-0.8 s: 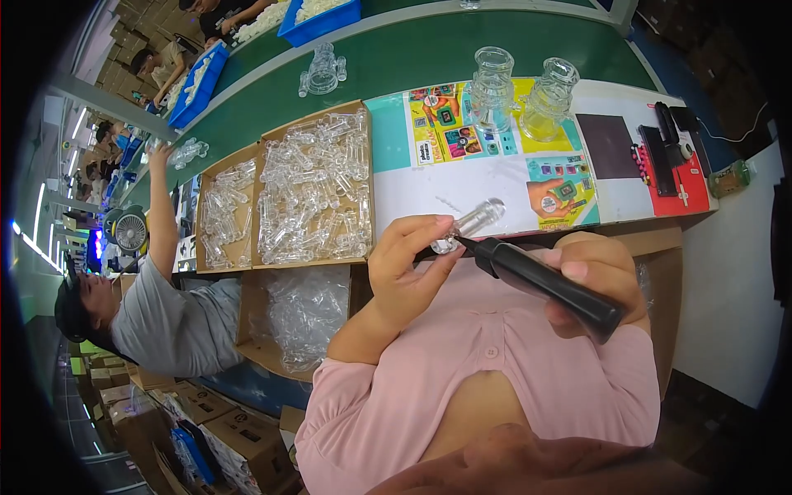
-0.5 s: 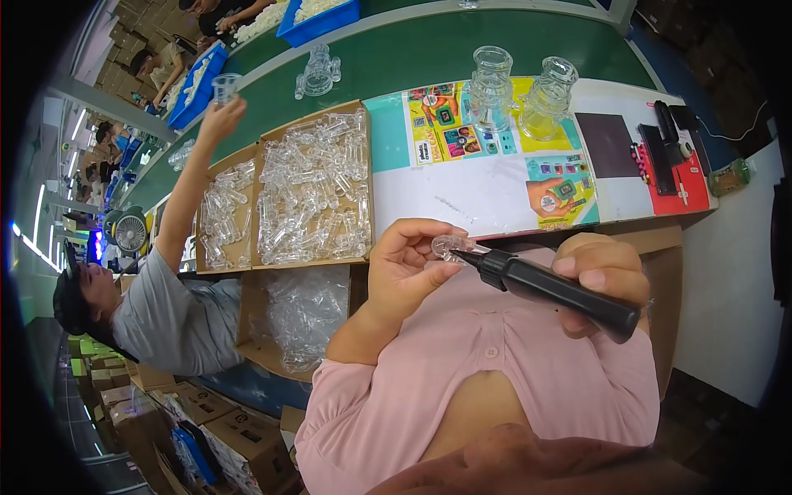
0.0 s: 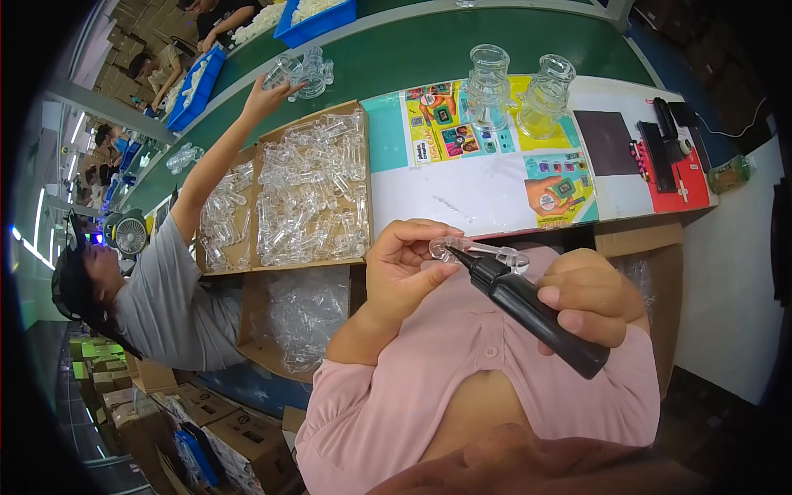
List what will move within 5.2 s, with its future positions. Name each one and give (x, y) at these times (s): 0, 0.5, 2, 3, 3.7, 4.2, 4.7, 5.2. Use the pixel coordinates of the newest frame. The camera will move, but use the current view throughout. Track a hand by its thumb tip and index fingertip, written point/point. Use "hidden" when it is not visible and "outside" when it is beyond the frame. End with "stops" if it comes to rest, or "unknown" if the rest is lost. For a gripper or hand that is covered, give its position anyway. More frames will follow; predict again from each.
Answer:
black glue bottle with pointed nozzle: (537, 312) (541, 314) (567, 175) (568, 252) (566, 244) (561, 268) (559, 294) (560, 302)
clear plastic handle piece: (479, 251) (466, 232) (419, 154) stops
clear plastic handle piece: hidden hidden hidden (487, 213) (490, 218) (475, 220) (486, 242) (478, 261)
left hand: (455, 270)/(439, 234) (453, 262)/(433, 237) (337, 169)/(320, 162) (467, 250)/(452, 220) (466, 253)/(458, 227) (464, 252)/(459, 224) (468, 261)/(456, 220) (465, 277)/(455, 238)
right hand: (533, 343)/(565, 324) (542, 336)/(569, 322) (589, 156)/(574, 157) (582, 270)/(597, 213) (582, 250)/(587, 201) (556, 284)/(583, 240) (545, 322)/(584, 289) (558, 338)/(592, 298)

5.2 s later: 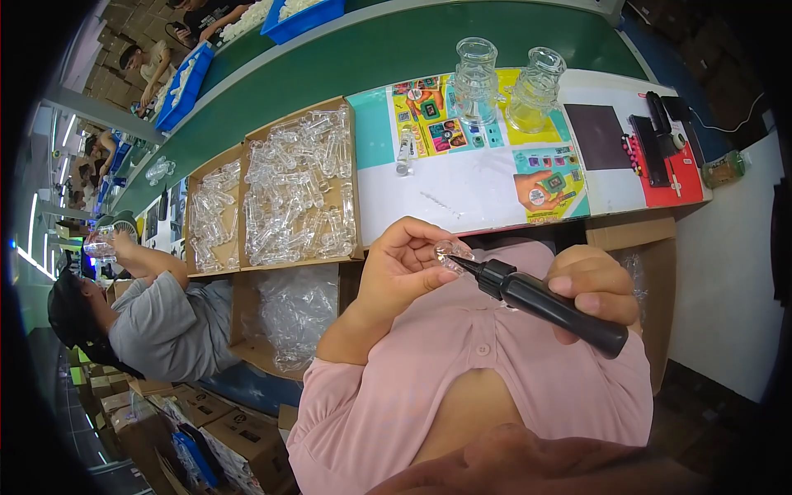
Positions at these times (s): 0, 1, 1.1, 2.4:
black glue bottle with pointed nozzle: (548, 306) (541, 308) (541, 309) (617, 134)
clear plastic handle piece: (465, 261) (475, 248) (475, 248) (481, 218)
left hand: (452, 277)/(441, 237) (457, 270)/(436, 238) (457, 270)/(437, 238) (469, 222)/(454, 189)
right hand: (547, 341)/(582, 303) (537, 342)/(571, 313) (539, 342)/(572, 312) (627, 154)/(620, 135)

